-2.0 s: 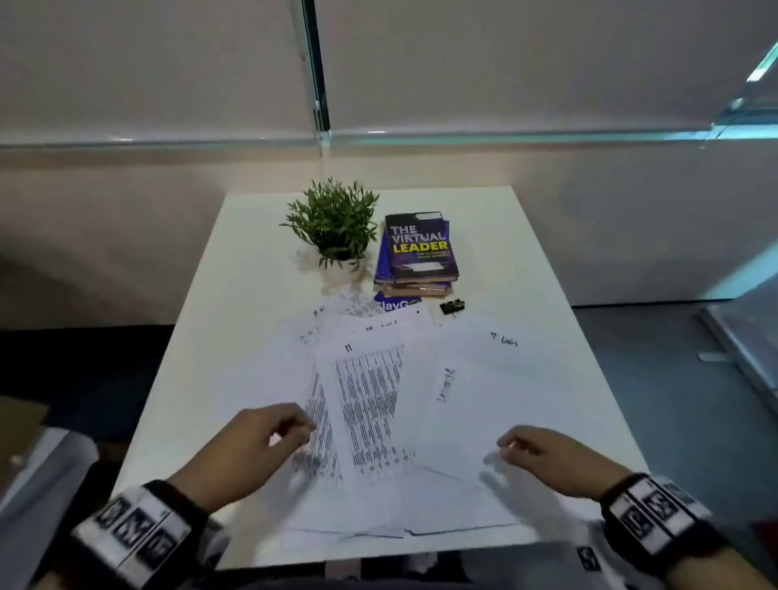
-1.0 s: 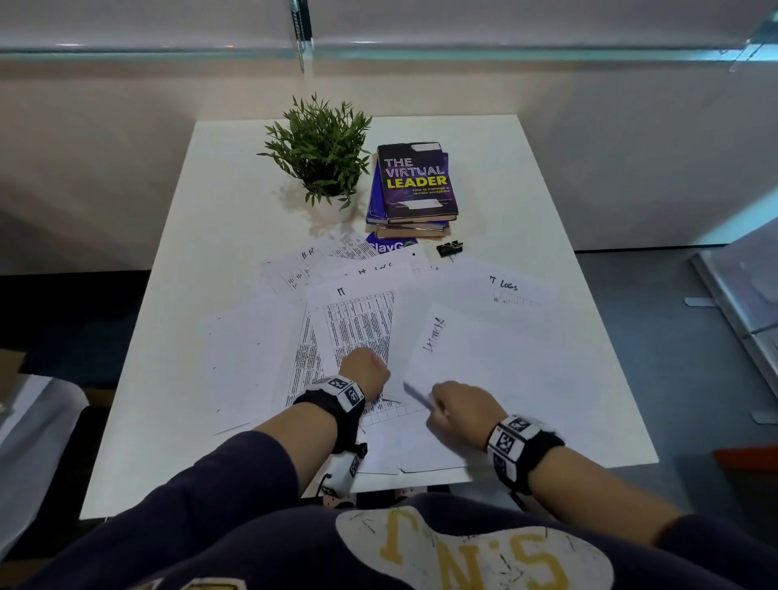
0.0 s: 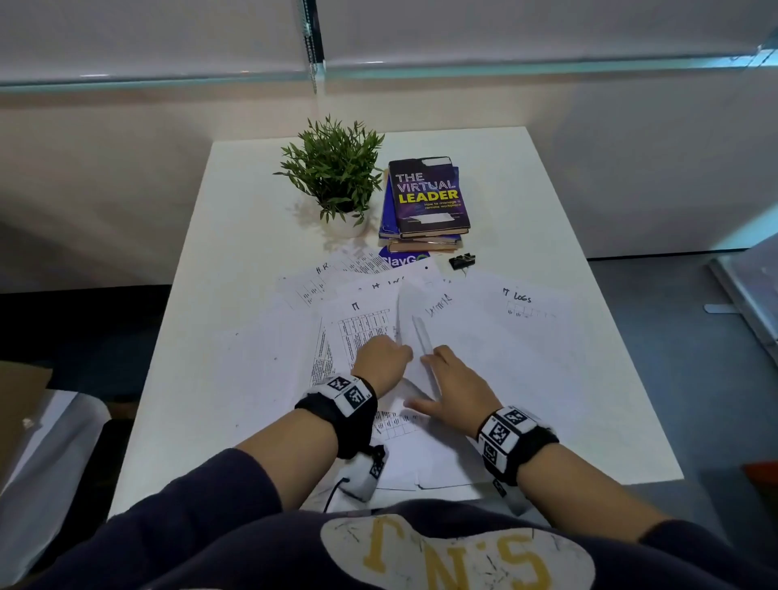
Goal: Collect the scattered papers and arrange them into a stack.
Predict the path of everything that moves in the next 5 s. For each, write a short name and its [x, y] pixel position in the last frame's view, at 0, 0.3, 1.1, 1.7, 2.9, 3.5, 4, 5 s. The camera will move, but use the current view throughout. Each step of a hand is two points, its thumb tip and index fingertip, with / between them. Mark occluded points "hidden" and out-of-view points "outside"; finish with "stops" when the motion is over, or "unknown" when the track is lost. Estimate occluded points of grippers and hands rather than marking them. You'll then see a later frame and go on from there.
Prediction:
stack of printed papers: [444, 353] [445, 327] [422, 280] [317, 329] [285, 341] [271, 351] [294, 341] [330, 340]
printed sheets headed Task List: hidden hidden hidden [468, 377] [427, 356] [406, 380] [418, 362] [462, 391]
left hand: [408, 352]/[399, 362] [393, 299]/[399, 314] [373, 270]/[376, 268] [263, 324]/[266, 319] [233, 341]/[234, 336] [218, 350]/[221, 343] [245, 335]/[249, 326] [280, 330]/[283, 327]
right hand: [406, 399]/[422, 362] [472, 332]/[464, 316] [482, 289]/[479, 281] [425, 434]/[424, 378] [459, 309]/[468, 323] [429, 379]/[465, 338] [456, 353]/[477, 355] [513, 371]/[513, 374]

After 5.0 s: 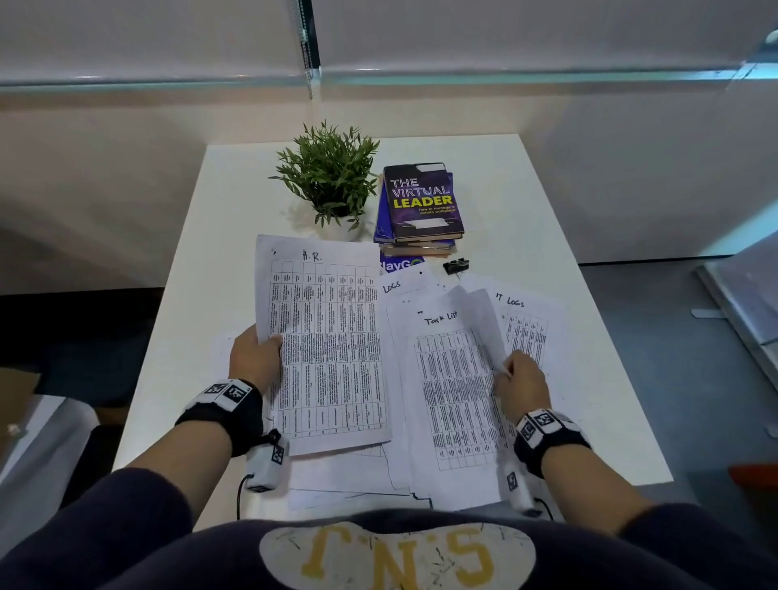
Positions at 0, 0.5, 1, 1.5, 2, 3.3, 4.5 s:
stack of printed papers: [325, 344] [319, 343] [403, 330] [377, 345] [334, 350] [333, 349] [337, 324]
printed sheets headed Task List: [456, 395] [508, 336] [416, 325] [377, 345] [334, 350] [333, 349] [337, 324]
printed sheets headed HR: hidden [447, 398] [460, 391] [473, 384] [452, 389] [447, 396] [451, 287]
left hand: [274, 334]/[277, 331] [269, 334]/[271, 326] [350, 317]/[354, 337] [331, 335]/[334, 324] [281, 346]/[284, 348] [278, 344]/[283, 342] [299, 322]/[307, 316]
right hand: [506, 375]/[506, 378] [551, 324]/[555, 318] [459, 306]/[479, 325] [459, 343]/[479, 332] [512, 391]/[506, 385] [493, 390]/[497, 381] [490, 278]/[491, 292]

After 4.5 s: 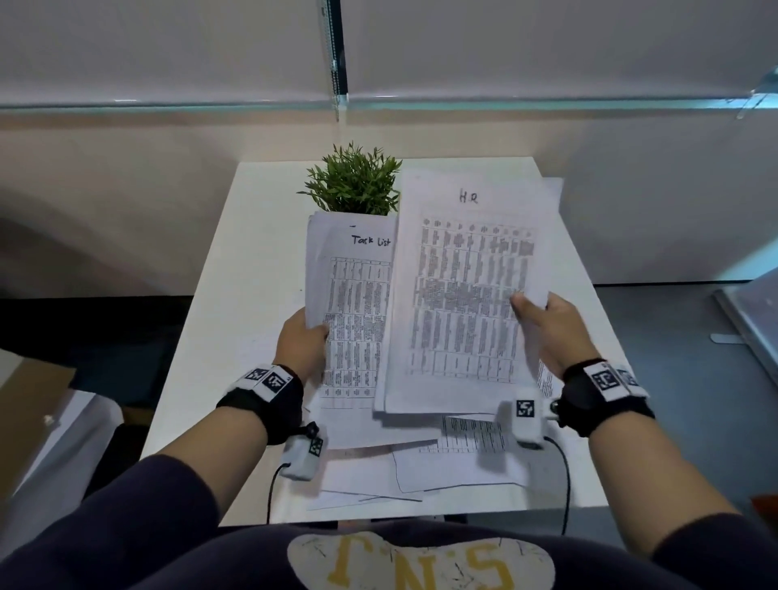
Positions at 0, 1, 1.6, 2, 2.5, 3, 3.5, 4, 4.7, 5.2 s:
stack of printed papers: [359, 328] [345, 356] [344, 356] [340, 358] [337, 356] [340, 339] [410, 336] [355, 355] [322, 351] [349, 341]
printed sheets headed HR: [468, 296] [345, 356] [344, 356] [340, 359] [336, 356] [340, 339] hidden hidden hidden hidden
printed sheets headed Admin: [456, 438] [452, 394] [445, 369] [441, 400] [440, 394] [507, 289] [414, 330] [355, 354] [323, 350] [350, 340]
printed sheets headed IT Logs: [423, 298] [423, 298] [423, 298] [423, 298] [423, 298] [423, 298] [431, 332] [439, 360] [423, 364] [487, 392]
left hand: [323, 326]/[330, 320] [302, 347]/[300, 340] [297, 349]/[297, 344] [293, 354]/[294, 353] [289, 351]/[291, 347] [294, 335]/[296, 325] [347, 322]/[362, 324] [311, 348]/[307, 337] [277, 347]/[272, 340] [304, 334]/[299, 324]
right hand: [505, 288]/[506, 302] [476, 399]/[518, 376] [473, 398]/[470, 393] [473, 385]/[490, 376] [482, 384]/[477, 362] [546, 295]/[546, 294] [457, 318]/[457, 319] [452, 360]/[479, 352] [458, 366]/[453, 359] [531, 395]/[538, 394]

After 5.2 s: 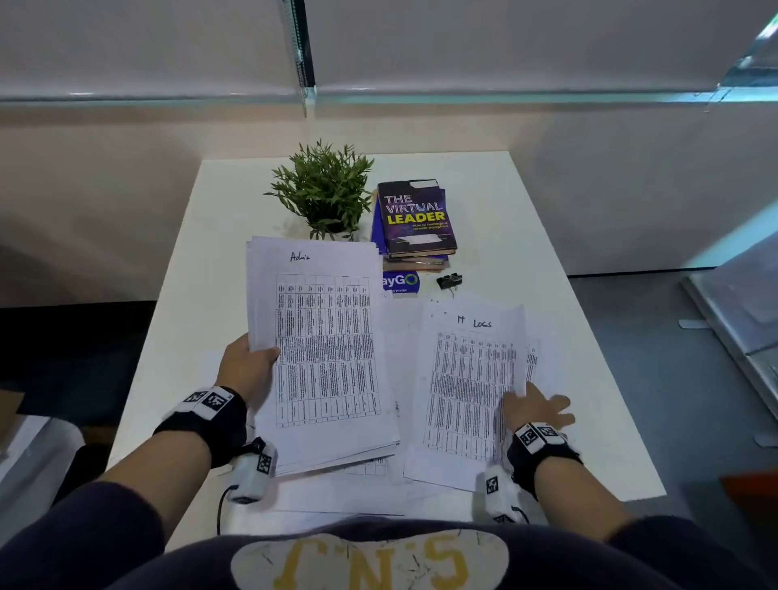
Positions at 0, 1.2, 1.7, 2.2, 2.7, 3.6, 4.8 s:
stack of printed papers: [323, 353] [341, 355] [398, 352] [395, 359] [483, 341] [462, 349] [468, 350]
printed sheets headed Admin: [323, 353] [341, 355] hidden hidden hidden hidden hidden
printed sheets headed IT Logs: [468, 395] [513, 341] [414, 330] [400, 351] [484, 335] [463, 346] [468, 347]
printed sheets headed IT: hidden hidden hidden hidden [343, 404] [344, 386] [336, 334]
left hand: [275, 348]/[269, 337] [293, 350]/[289, 339] [325, 353]/[331, 343] [345, 360]/[337, 338] [314, 404]/[283, 392] [317, 380]/[309, 374] [276, 317]/[289, 311]
right hand: [512, 398]/[519, 396] [564, 323]/[559, 327] [453, 327]/[472, 321] [419, 354]/[442, 346] [503, 335]/[542, 335] [482, 345]/[515, 343] [490, 350]/[514, 350]

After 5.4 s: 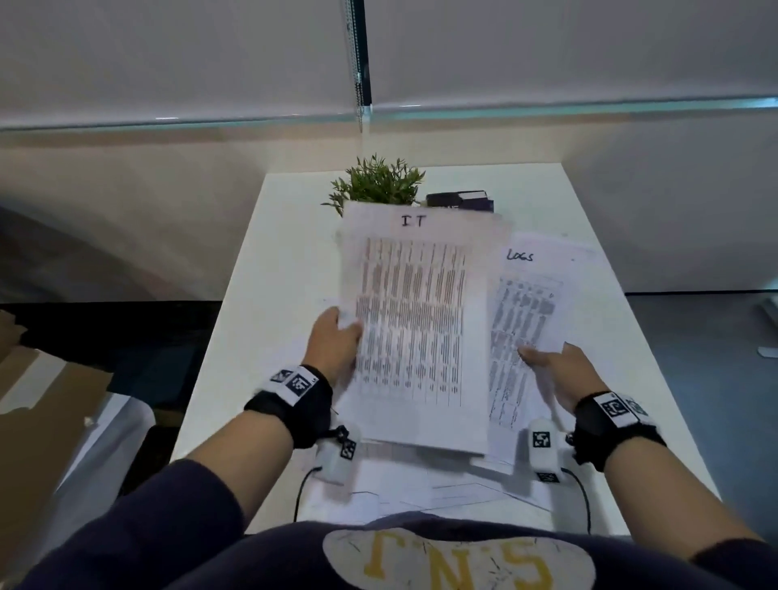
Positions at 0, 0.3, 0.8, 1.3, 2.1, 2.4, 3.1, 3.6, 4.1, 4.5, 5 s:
stack of printed papers: [525, 353] [445, 369] [462, 376] [477, 381] [509, 357] [517, 350] [527, 360] [540, 345] [443, 351] [440, 368] [475, 363]
printed sheets headed IT: [416, 326] [439, 369] [459, 376] [475, 381] [504, 355] [513, 348] [524, 357] [535, 343] hidden hidden hidden
printed sheets headed HR: [344, 307] [344, 307] [363, 331] [377, 325] [302, 297] [333, 331] [403, 391] [373, 345] [427, 348] [424, 363] [454, 366]
hole-punched sheet headed IT Logs: [296, 374] [296, 374] [296, 374] [296, 374] [296, 374] [296, 374] [296, 374] [296, 374] [296, 374] [296, 374] [334, 381]
left hand: [359, 320]/[353, 310] [383, 359]/[374, 346] [390, 373]/[384, 363] [384, 358]/[373, 347] [256, 315]/[253, 280] [281, 339]/[252, 305] [371, 373]/[363, 379] [344, 336]/[335, 279] [375, 331]/[368, 329] [379, 354]/[360, 320] [306, 406]/[262, 394]
right hand: [517, 335]/[559, 341] [498, 374]/[493, 381] [498, 382]/[504, 362] [517, 385]/[523, 368] [547, 365]/[553, 347] [556, 361]/[562, 343] [571, 367]/[576, 354] [580, 355]/[587, 341] [498, 352]/[499, 340] [489, 332]/[485, 339] [508, 363]/[513, 347]

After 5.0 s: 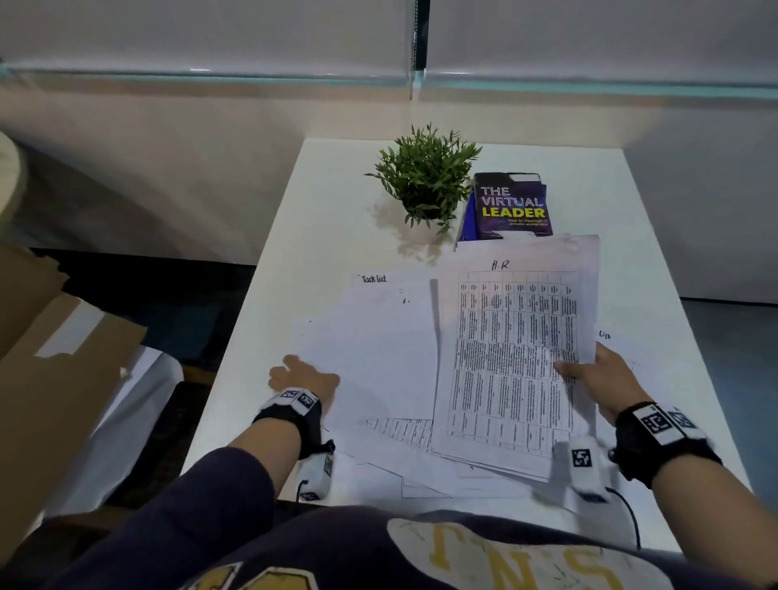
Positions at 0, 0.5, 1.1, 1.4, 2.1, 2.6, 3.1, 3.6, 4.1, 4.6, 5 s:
stack of printed papers: [515, 356] [503, 359] [507, 358] [511, 356] [591, 350] [604, 359] [608, 357] [585, 356] [578, 356] [568, 352] [580, 340]
printed sheets headed HR: [511, 361] [500, 362] [502, 362] [507, 359] [591, 350] [601, 361] [606, 359] [581, 358] [574, 358] [563, 354] [578, 339]
hole-punched sheet headed IT Logs: [365, 359] [361, 359] [373, 356] [377, 356] [509, 306] [455, 391] [458, 393] [437, 381] [430, 371] [426, 326] [474, 284]
left hand: [335, 381]/[293, 364] [333, 385]/[279, 374] [351, 364]/[326, 358] [335, 366]/[334, 365] [451, 361]/[464, 351] [411, 474]/[414, 430] [422, 386]/[395, 376] [391, 350]/[372, 349] [377, 357]/[370, 350] [371, 319]/[381, 290] [398, 281]/[392, 282]
right hand: [554, 361]/[559, 344] [543, 364]/[548, 346] [547, 363]/[550, 348] [552, 361]/[554, 346] [596, 365]/[597, 356] [644, 375]/[650, 360] [641, 378]/[648, 364] [626, 375]/[631, 358] [620, 369]/[626, 355] [615, 366]/[617, 350] [590, 349]/[594, 333]

